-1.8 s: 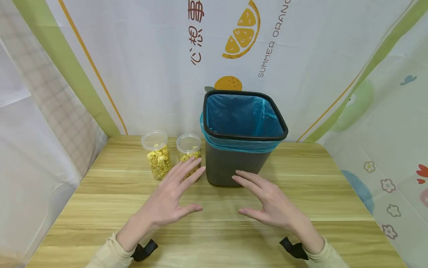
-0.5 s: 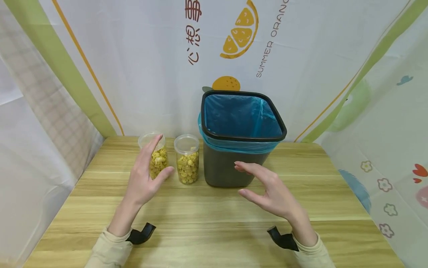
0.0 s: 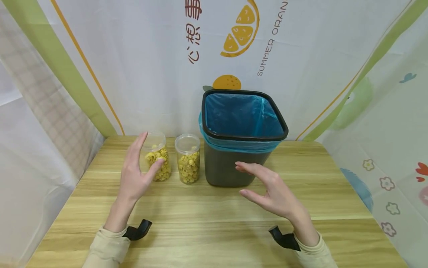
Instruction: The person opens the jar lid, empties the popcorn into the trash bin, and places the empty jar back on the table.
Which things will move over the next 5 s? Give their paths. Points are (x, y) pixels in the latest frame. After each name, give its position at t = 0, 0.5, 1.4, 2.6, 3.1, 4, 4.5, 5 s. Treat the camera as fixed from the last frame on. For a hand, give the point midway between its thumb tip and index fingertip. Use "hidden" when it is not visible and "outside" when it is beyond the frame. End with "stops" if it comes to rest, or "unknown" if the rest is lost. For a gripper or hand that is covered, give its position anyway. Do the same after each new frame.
clear plastic popcorn jar: (157, 158) (157, 158) (157, 157) (154, 156) (154, 155) (177, 159) (197, 166) (210, 173)
clear round jar lid: (153, 141) (153, 141) (153, 140) (150, 139) (152, 134) (179, 139) (202, 149) (219, 160)
left hand: (150, 147) (146, 146) (149, 150) (148, 152) (149, 149) (169, 154) (188, 164) (201, 172)
right hand: (235, 179) (235, 178) (236, 178) (238, 177) (240, 177) (245, 173) stops

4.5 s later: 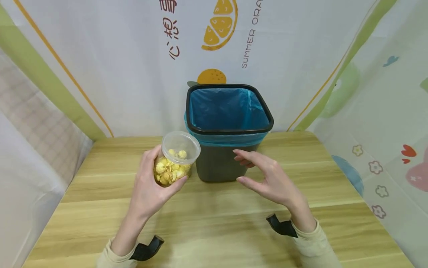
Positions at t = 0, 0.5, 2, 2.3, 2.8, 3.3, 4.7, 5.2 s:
clear plastic popcorn jar: (174, 164) (188, 171) (205, 182) (205, 182) (205, 183) (205, 183) (205, 176) (204, 174)
clear round jar lid: (181, 147) (199, 157) (227, 176) (227, 176) (227, 176) (227, 177) (231, 173) (230, 169)
left hand: (173, 162) (187, 169) (204, 181) (206, 182) (206, 183) (206, 183) (209, 175) (208, 174)
right hand: (233, 167) (234, 167) (221, 176) (221, 177) (220, 177) (219, 178) (225, 175) (230, 164)

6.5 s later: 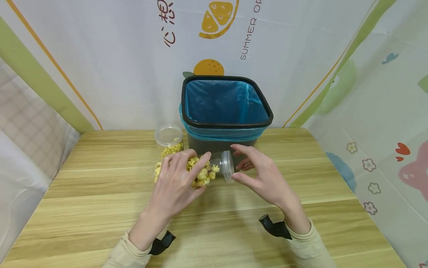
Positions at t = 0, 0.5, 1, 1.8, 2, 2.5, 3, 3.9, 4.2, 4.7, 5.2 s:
clear round jar lid: (227, 165) (228, 165) (228, 166) (229, 168) (229, 168) (230, 167) (232, 167) (247, 166) (252, 166) (260, 165) (264, 167)
right hand: (227, 161) (223, 166) (227, 166) (223, 170) (223, 171) (226, 173) (229, 170) (243, 166) (248, 165) (254, 165) (257, 167)

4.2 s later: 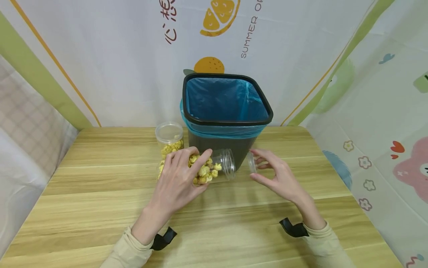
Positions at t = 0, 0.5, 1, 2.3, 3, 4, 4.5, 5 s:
clear round jar lid: (252, 163) (260, 163) (263, 165) (265, 172) (265, 175) stops
right hand: (248, 163) (254, 163) (256, 164) (258, 173) (257, 177) (257, 157) (259, 142) (260, 132)

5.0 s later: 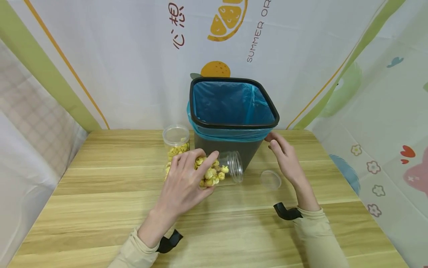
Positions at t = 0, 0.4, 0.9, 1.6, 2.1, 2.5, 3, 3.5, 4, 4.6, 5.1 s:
clear plastic popcorn jar: (207, 170) (207, 169) (206, 168) (204, 166) (199, 163) (197, 158) (198, 146) (197, 123) (198, 102) (197, 90) (198, 85)
left hand: (214, 171) (213, 171) (213, 171) (208, 169) (203, 165) (202, 159) (204, 144) (203, 121) (207, 100) (204, 93) (207, 88)
right hand: (266, 135) (269, 127) (268, 121) (267, 117) stops

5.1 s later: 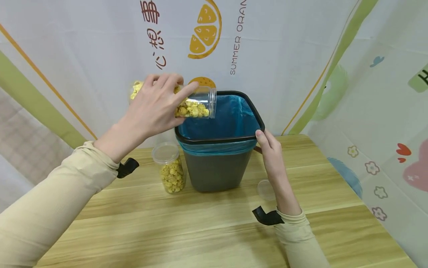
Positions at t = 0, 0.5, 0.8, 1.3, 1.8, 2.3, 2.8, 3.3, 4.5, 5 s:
clear plastic popcorn jar: (178, 100) (181, 98) (182, 96) (183, 92) (184, 89) (185, 87) (185, 85) (186, 84) (201, 80) (209, 79)
left hand: (187, 103) (189, 101) (189, 99) (190, 93) (195, 90) (195, 91) (194, 90) (194, 91) (205, 97) (212, 93)

